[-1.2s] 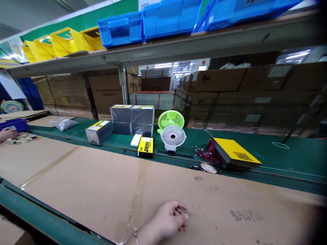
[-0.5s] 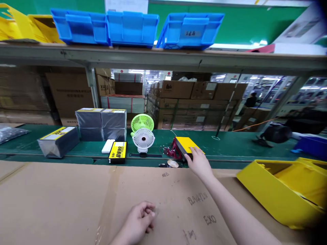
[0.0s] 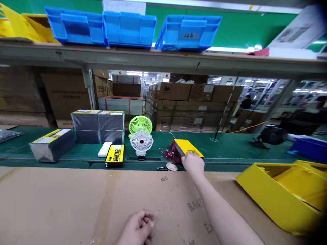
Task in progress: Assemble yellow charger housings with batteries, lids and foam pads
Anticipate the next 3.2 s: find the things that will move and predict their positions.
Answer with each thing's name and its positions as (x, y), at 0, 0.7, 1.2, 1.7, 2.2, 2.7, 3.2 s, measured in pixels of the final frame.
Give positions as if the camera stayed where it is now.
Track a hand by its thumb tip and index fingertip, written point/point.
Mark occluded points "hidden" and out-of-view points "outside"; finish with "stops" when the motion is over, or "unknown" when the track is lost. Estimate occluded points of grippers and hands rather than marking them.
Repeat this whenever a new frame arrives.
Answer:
yellow QR-code panel with wire: (188, 147) (188, 148) (159, 178) (191, 184) (204, 205) (191, 213) (123, 236)
left hand: (155, 221)/(154, 218) (155, 222)/(154, 218) (143, 208)/(148, 202) (133, 203)/(146, 201) (137, 206)/(144, 201) (137, 207)/(145, 203) (114, 201)/(143, 204)
right hand: (187, 156)/(188, 156) (187, 158)/(186, 159) (167, 195)/(163, 187) (203, 194)/(203, 189) (210, 183)/(209, 181) (207, 207)/(206, 204) outside

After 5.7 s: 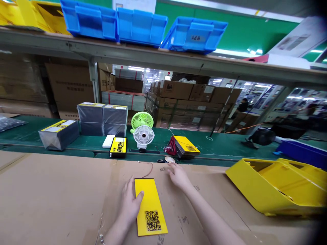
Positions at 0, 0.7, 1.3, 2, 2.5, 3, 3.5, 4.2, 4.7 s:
yellow QR-code panel with wire: (150, 206) (142, 184) stops
small black-handled blade: (161, 161) (160, 159) (158, 158) (153, 157) (148, 156) (145, 153) (114, 162) (116, 163) (117, 164)
left hand: (141, 190)/(135, 177) (142, 192)/(139, 180) (143, 194)/(142, 183) (143, 194)/(143, 184) (144, 195)/(143, 184) (148, 196)/(144, 183) (134, 191)/(132, 183) (65, 130)/(46, 122) (68, 131)/(54, 127)
right hand: (170, 169)/(168, 163) (165, 161)/(161, 160) (162, 161)/(158, 158) (155, 160)/(153, 158) (151, 158)/(149, 157) (147, 154)/(146, 155) (118, 165)/(116, 162) unknown

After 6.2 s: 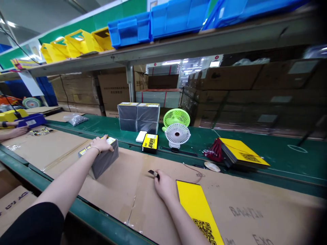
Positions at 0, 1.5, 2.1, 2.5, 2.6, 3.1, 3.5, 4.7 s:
small black-handled blade: (154, 174) (183, 179) (176, 183) (193, 192) (192, 195) (171, 181) (181, 196) hidden
plastic-bagged stack of yellow-labelled lids: (101, 157) (140, 185) (141, 184) (153, 190) (154, 187) (140, 189) (148, 188) (147, 192)
left hand: (114, 149)/(107, 135) (126, 176)/(123, 154) unknown
right hand: (158, 177)/(156, 173) (178, 174)/(171, 171) (171, 175)/(166, 168) (186, 180)/(177, 189) (186, 184)/(178, 193) (169, 169)/(159, 167) (174, 186)/(166, 182) (172, 186)/(173, 178)

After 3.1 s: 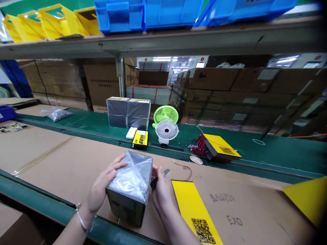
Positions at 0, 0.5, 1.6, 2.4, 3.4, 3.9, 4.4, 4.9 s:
small black-handled blade: (161, 176) (171, 190) hidden hidden hidden hidden hidden hidden
plastic-bagged stack of yellow-labelled lids: (131, 188) (139, 186) (138, 191) (134, 197) (139, 192) (130, 196) (130, 195) (137, 193)
left hand: (117, 172)/(127, 167) (120, 171)/(122, 164) (133, 159)/(134, 162) (130, 160)/(133, 165) (135, 160)/(136, 163) (130, 166)/(130, 170) stops
right hand: (160, 165)/(150, 164) (165, 181)/(157, 178) (163, 181)/(164, 173) (134, 162)/(136, 162) (145, 159)/(145, 169) (136, 169)/(137, 171) (136, 168)/(136, 172) (148, 156)/(145, 151)

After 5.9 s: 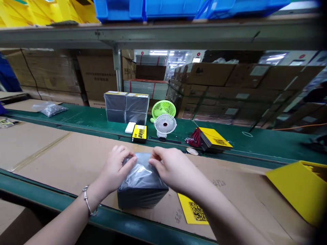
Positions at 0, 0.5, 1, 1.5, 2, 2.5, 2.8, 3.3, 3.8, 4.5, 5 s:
plastic-bagged stack of yellow-labelled lids: (142, 181) (141, 184) (141, 180) (137, 179) (134, 173) (144, 174) (139, 180) (140, 179) (141, 182) (147, 184) (149, 182)
left hand: (136, 158)/(136, 159) (152, 162)/(154, 157) (129, 140)/(129, 143) (95, 153)/(98, 138) unknown
right hand: (153, 159)/(155, 164) (148, 160)/(147, 153) (154, 151)/(151, 149) (136, 171)/(138, 170) (131, 183)/(136, 197) (113, 177)/(113, 183) (143, 172)/(139, 161) (139, 163)/(138, 162) (144, 154)/(143, 158) (162, 147)/(157, 145) (174, 140)/(170, 138)

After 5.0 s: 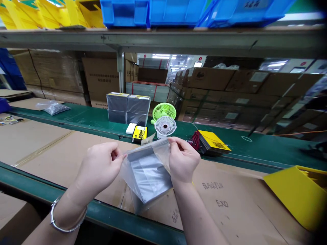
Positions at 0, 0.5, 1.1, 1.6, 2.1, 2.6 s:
left hand: (124, 153)/(117, 161) (130, 145)/(123, 146) (131, 137)/(125, 142) (141, 131)/(146, 128) (138, 131)/(146, 131) (136, 132)/(143, 132)
right hand: (172, 139)/(169, 137) (159, 140)/(168, 126) (156, 137)/(158, 140) (153, 130)/(151, 129) (152, 129)/(150, 127) (148, 126)/(148, 128)

